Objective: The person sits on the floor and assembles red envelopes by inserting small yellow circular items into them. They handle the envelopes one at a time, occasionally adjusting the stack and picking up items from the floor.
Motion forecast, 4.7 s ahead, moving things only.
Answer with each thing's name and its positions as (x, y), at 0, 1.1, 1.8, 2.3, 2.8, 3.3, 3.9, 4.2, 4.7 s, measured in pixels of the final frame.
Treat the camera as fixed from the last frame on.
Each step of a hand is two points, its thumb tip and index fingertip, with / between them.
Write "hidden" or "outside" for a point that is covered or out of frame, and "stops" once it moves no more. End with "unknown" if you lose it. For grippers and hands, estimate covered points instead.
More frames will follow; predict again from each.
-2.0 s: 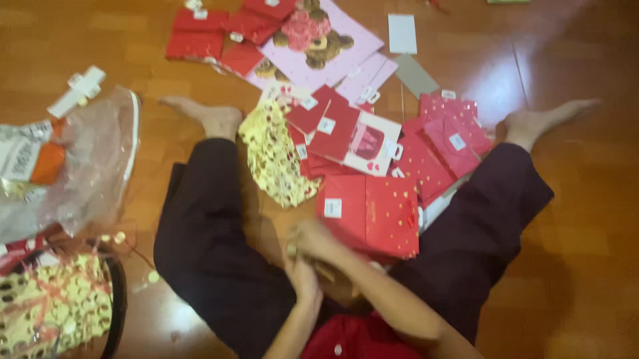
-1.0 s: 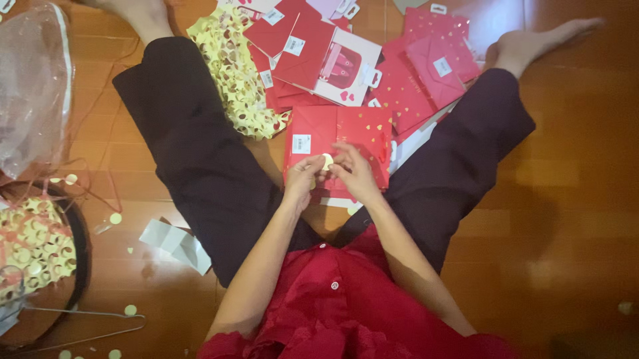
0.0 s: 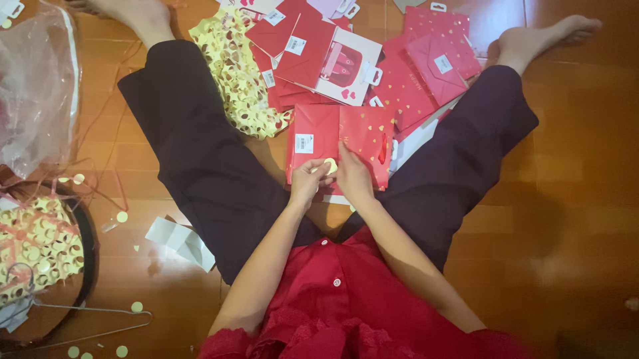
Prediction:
right hand: (341, 162)/(342, 140) (336, 164)/(332, 150) (331, 166)/(330, 157) (332, 167)/(330, 157) (328, 172)/(330, 168) (347, 147)/(352, 145) (338, 142)/(344, 139) (347, 150)/(352, 144) (388, 115)/(408, 94)

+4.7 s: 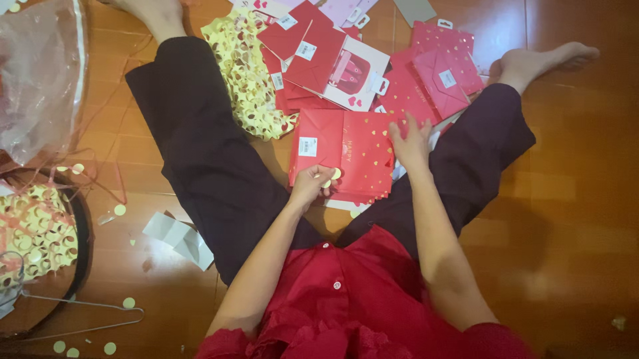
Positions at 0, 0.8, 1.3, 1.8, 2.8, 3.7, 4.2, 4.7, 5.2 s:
yellow round stickers: (333, 176) (348, 207) (333, 179) (327, 172) (332, 174) (334, 182) (334, 187) stops
red gift bag with gold hearts: (344, 152) (347, 87) (351, 82) stops
left hand: (332, 171)/(333, 176) (353, 202)/(349, 207) (330, 174)/(334, 178) (323, 169)/(328, 172) (329, 170)/(329, 174) (334, 178)/(336, 178) (333, 182)/(335, 182) stops
right hand: (392, 126)/(412, 108) (404, 100)/(418, 97) (390, 134)/(411, 118) (374, 147)/(387, 123) (344, 175)/(349, 172) (340, 181)/(340, 172) (341, 165)/(347, 151) (331, 170)/(332, 157) (376, 159)/(388, 148)

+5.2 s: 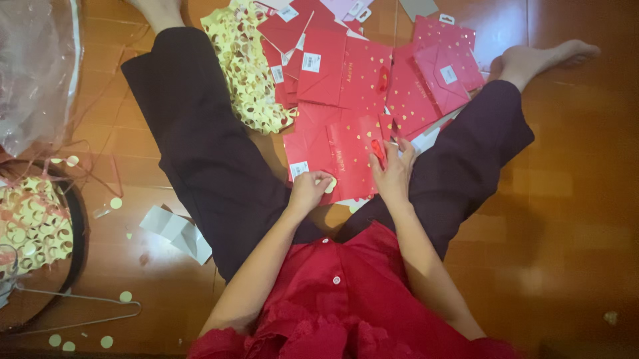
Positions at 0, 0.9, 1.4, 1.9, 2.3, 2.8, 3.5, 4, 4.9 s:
yellow round stickers: (329, 184) (335, 188) (328, 173) (329, 168) (329, 167) (330, 171) (325, 174) (323, 173) (326, 177)
red gift bag with gold hearts: (334, 154) (364, 56) stops
left hand: (330, 178)/(330, 177) (334, 183)/(341, 186) (326, 167)/(328, 168) (328, 162)/(330, 160) (326, 163)/(328, 162) (329, 163)/(330, 166) (332, 171)/(333, 166) (330, 169)/(331, 170) (325, 167)/(329, 170)
right hand: (375, 155)/(387, 143) (386, 120)/(398, 104) (343, 142)/(352, 115) (339, 149)/(350, 122) (352, 161)/(361, 142) (337, 171)/(342, 150) (337, 167)/(339, 163) (337, 172)/(339, 168) (330, 174)/(332, 170)

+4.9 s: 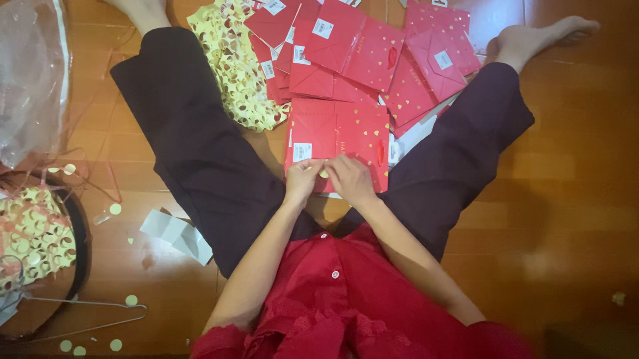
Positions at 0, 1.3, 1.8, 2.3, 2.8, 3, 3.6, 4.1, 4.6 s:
red gift bag with gold hearts: (336, 145) (336, 145) (336, 145) (336, 145) (336, 145) (336, 145) (339, 146) (358, 61) (352, 54)
left hand: (323, 161)/(326, 164) (319, 160)/(324, 159) (322, 163)/(327, 161) (322, 165)/(326, 163) (322, 162)/(326, 160) (321, 163)/(325, 160) (321, 164)/(325, 161) (324, 168)/(330, 167) (311, 152)/(322, 152)
right hand: (327, 168)/(329, 164) (343, 150)/(344, 135) (337, 153)/(345, 134) (336, 153)/(344, 135) (336, 152)/(343, 134) (332, 158)/(330, 146) (372, 140)/(391, 120) (411, 64)/(423, 53) (347, 155)/(349, 143)

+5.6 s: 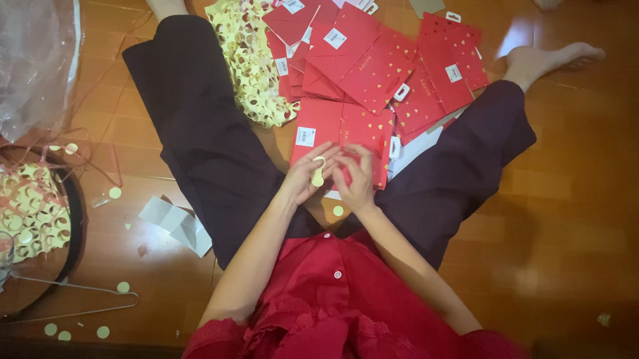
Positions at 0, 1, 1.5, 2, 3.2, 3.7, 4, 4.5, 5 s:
yellow round stickers: (318, 173) (322, 163) (327, 165) (330, 163) (335, 167) (333, 172) (338, 184) (331, 174) (330, 175)
left hand: (320, 158)/(330, 144) (314, 149)/(327, 139) (329, 162)/(336, 148) (330, 160)/(332, 160) (336, 167)/(341, 168) (334, 171)/(340, 172) (341, 183)/(343, 185) (335, 171)/(340, 170) (334, 174)/(338, 171)
right hand: (335, 170)/(337, 158) (333, 173)/(345, 150) (334, 170)/(342, 150) (344, 163)/(355, 141) (347, 167)/(352, 152) (358, 157)/(363, 146) (353, 142)/(353, 126) (351, 143)/(348, 129) (338, 147)/(342, 124)

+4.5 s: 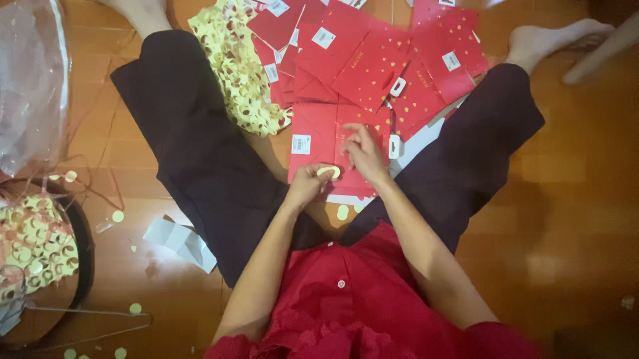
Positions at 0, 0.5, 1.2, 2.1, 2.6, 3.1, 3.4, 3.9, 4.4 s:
yellow round stickers: (329, 173) (329, 174) (329, 174) (326, 171) (326, 171) (330, 176) (340, 180) (331, 170) (320, 149)
red gift bag with gold hearts: (338, 148) (338, 148) (338, 148) (338, 148) (338, 146) (336, 147) (346, 143) (368, 39) (349, 51)
left hand: (333, 170)/(339, 169) (332, 172)/(337, 169) (332, 172)/(336, 169) (329, 172)/(328, 159) (329, 172)/(320, 145) (336, 177)/(333, 154) (342, 181)/(352, 174) (328, 168)/(330, 172) (316, 151)/(317, 150)
right hand: (348, 140)/(344, 126) (334, 145)/(337, 121) (334, 146)/(340, 116) (384, 134)/(387, 122) (377, 153)/(398, 131) (376, 150)/(387, 141) (396, 150)/(404, 147) (432, 45)/(436, 48) (324, 120)/(339, 99)

